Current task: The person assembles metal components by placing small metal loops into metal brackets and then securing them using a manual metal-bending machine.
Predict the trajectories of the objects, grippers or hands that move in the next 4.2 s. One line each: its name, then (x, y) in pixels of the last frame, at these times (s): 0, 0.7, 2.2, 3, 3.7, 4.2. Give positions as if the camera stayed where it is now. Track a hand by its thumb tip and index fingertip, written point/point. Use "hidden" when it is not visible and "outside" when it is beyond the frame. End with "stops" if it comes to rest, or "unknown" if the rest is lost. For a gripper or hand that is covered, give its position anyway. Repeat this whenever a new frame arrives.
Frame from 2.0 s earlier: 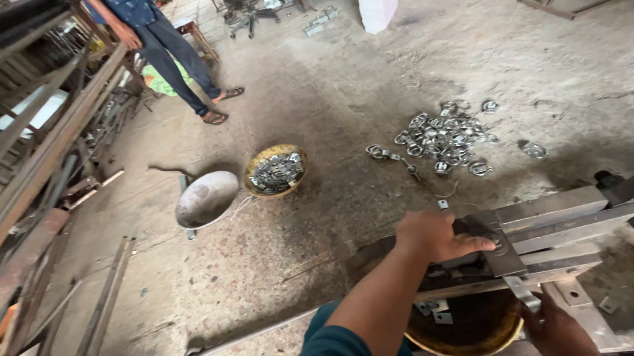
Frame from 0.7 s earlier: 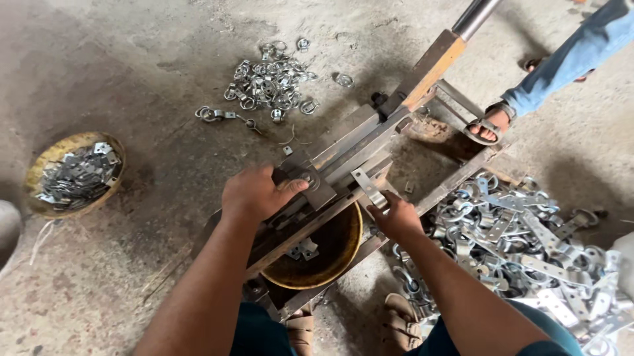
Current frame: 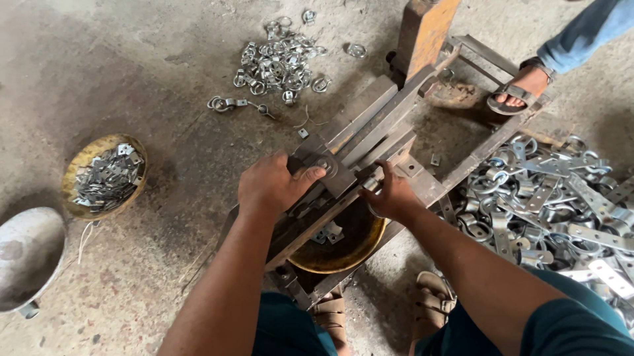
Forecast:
metal bracket with ring: (373, 181) (370, 183) (365, 185) (365, 185) (372, 181) (430, 196)
right hand: (361, 194)/(378, 162) (358, 196)/(374, 161) (359, 197)/(371, 161) (358, 195)/(368, 163) (368, 195)/(377, 160) (430, 216)/(410, 170)

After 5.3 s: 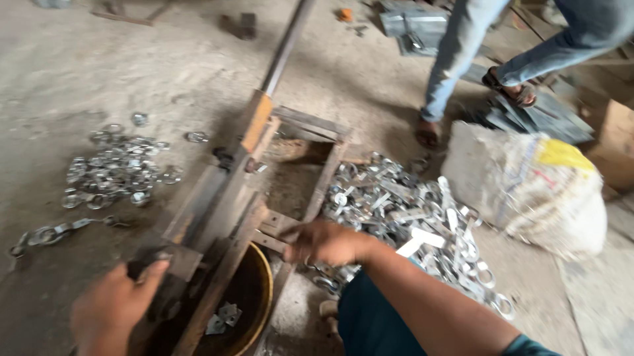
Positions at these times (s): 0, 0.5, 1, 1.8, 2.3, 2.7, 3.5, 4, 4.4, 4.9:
metal bracket with ring: (302, 257) (293, 269) (287, 272) (313, 267) (307, 275) (313, 261) (306, 280) (336, 225) (328, 234) (331, 229)
right hand: (286, 249)/(285, 244) (293, 280)/(288, 261) (287, 286)/(281, 266) (317, 275)/(311, 258) (314, 274)/(309, 254) (316, 265)/(312, 249) (313, 291)/(302, 268) (334, 230)/(332, 222) (325, 248)/(321, 230) (327, 241)/(322, 228)

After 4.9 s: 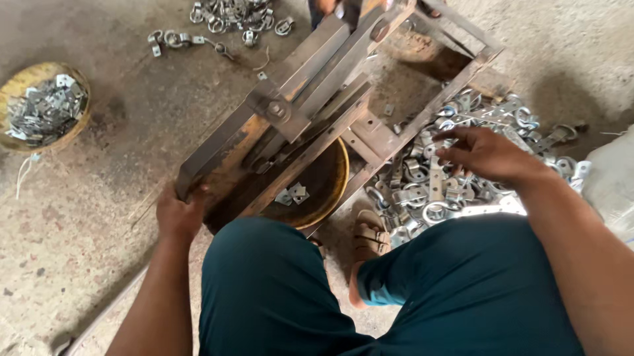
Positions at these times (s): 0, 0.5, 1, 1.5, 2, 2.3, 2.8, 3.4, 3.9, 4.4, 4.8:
metal bracket with ring: (443, 146) (430, 159) (445, 162) (453, 161) (449, 170) (443, 163) (435, 153) (445, 166) (460, 171) (518, 192) hidden
left hand: (207, 185)/(189, 186) (201, 180)/(182, 173) (208, 175)/(189, 171) (198, 185)/(178, 189) (190, 232)/(155, 220) (172, 283)/(158, 271) (185, 235)/(196, 236) (171, 245)/(192, 245) (177, 241)/(200, 241) (182, 206)/(189, 216) (237, 128)/(223, 129)
right hand: (433, 156)/(431, 142) (423, 170)/(420, 159) (442, 167)/(442, 156) (449, 170)/(446, 159) (446, 179)/(442, 167) (436, 173)/(433, 161) (436, 167)/(431, 154) (441, 175)/(435, 167) (454, 181)/(448, 172) (512, 193)/(509, 183) (473, 209)/(471, 194)

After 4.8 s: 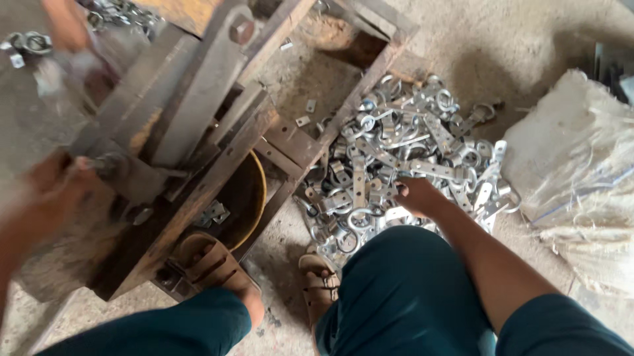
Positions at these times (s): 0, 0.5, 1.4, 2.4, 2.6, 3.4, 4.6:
metal bracket with ring: hidden (391, 193) (350, 130) (297, 158) (284, 154) (272, 156) (275, 153)
left hand: (80, 167)/(77, 165) (40, 148)/(48, 143) (93, 151)/(82, 143) (126, 156)/(98, 122) (85, 146)/(90, 134) (146, 200)/(165, 224) (160, 188)/(173, 195)
right hand: (394, 197)/(394, 180) (397, 195)/(397, 182) (359, 158)/(345, 138) (288, 166)/(285, 155) (276, 166)/(284, 167) (261, 179)/(273, 171) (266, 180)/(279, 164)

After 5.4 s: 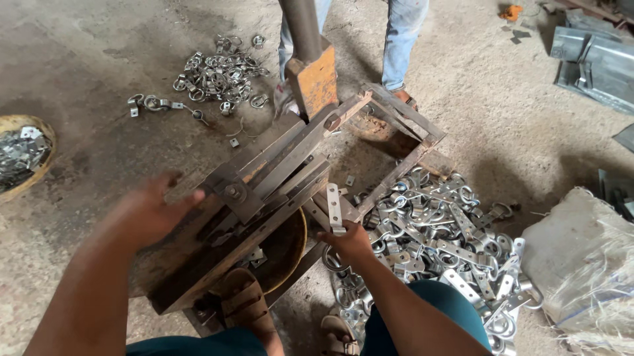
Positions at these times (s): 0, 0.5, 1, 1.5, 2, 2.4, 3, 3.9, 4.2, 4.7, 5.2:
metal bracket with ring: (336, 220) (317, 211) (312, 207) (300, 217) (293, 220) stops
left hand: (205, 193)/(183, 174) (220, 216)/(195, 194) (217, 213)/(192, 197) (210, 210)/(191, 198) (207, 210)/(191, 202) (209, 210)/(191, 203) (210, 212)/(190, 207) stops
right hand: (318, 237)/(333, 232) (307, 236)/(330, 212) (304, 231)/(322, 204) (289, 235)/(303, 205) (282, 238)/(297, 210) (284, 239)/(299, 210) (284, 240)/(299, 211) (284, 236)/(298, 209) (282, 237)/(296, 209) stops

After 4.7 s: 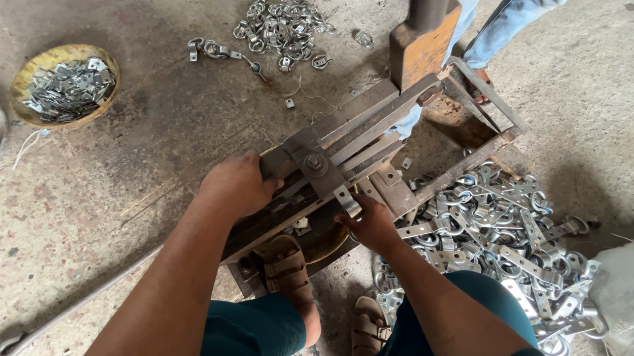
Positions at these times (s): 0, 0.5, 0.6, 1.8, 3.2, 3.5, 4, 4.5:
metal bracket with ring: (349, 203) (347, 201) (346, 201) (345, 199) (371, 175) (358, 180) (349, 188) (347, 187)
right hand: (335, 220)/(351, 192) (332, 218)/(352, 192) (332, 217)/(352, 191) (332, 214)/(352, 187) (362, 195)/(379, 178) (350, 193)/(367, 168) (339, 198)/(360, 164) (337, 197)/(356, 162)

